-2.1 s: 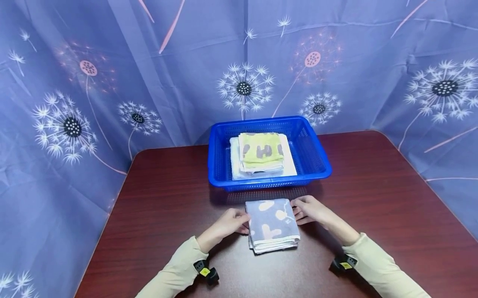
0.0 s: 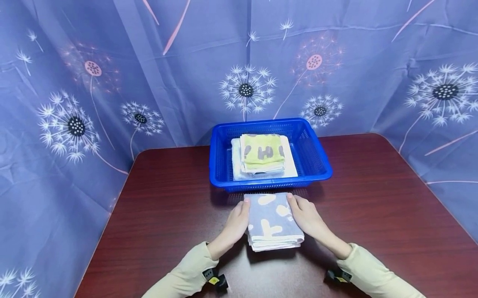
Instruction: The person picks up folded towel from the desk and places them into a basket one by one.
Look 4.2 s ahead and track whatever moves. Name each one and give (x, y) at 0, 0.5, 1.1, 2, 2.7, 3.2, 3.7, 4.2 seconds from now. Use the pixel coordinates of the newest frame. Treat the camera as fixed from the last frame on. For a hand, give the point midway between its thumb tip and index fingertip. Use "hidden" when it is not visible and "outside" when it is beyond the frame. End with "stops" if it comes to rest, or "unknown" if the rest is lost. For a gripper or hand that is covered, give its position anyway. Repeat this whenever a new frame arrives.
folded blue-gray patterned towel: (273, 220) (274, 221) (275, 221) (276, 206) (275, 192) (273, 183) (272, 175) (270, 166)
left hand: (249, 199) (254, 202) (255, 203) (254, 187) (256, 174) (255, 165) (253, 157) (251, 148)
right hand: (292, 201) (294, 200) (293, 199) (298, 187) (295, 173) (293, 164) (291, 158) (290, 150)

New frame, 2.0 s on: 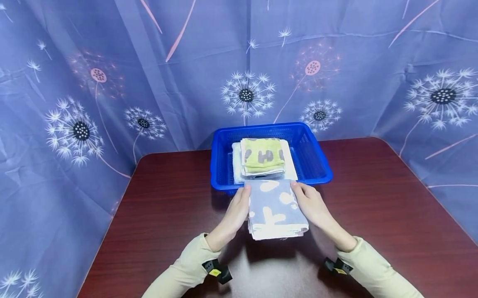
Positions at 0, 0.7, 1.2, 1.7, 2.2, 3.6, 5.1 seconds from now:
folded blue-gray patterned towel: (276, 209) (275, 195) (273, 186) (272, 178) (269, 169) (267, 152) (263, 149)
left hand: (254, 189) (256, 177) (255, 168) (253, 160) (251, 151) (250, 145) (244, 146)
right hand: (297, 189) (294, 176) (293, 167) (291, 161) (289, 153) (288, 140) (284, 141)

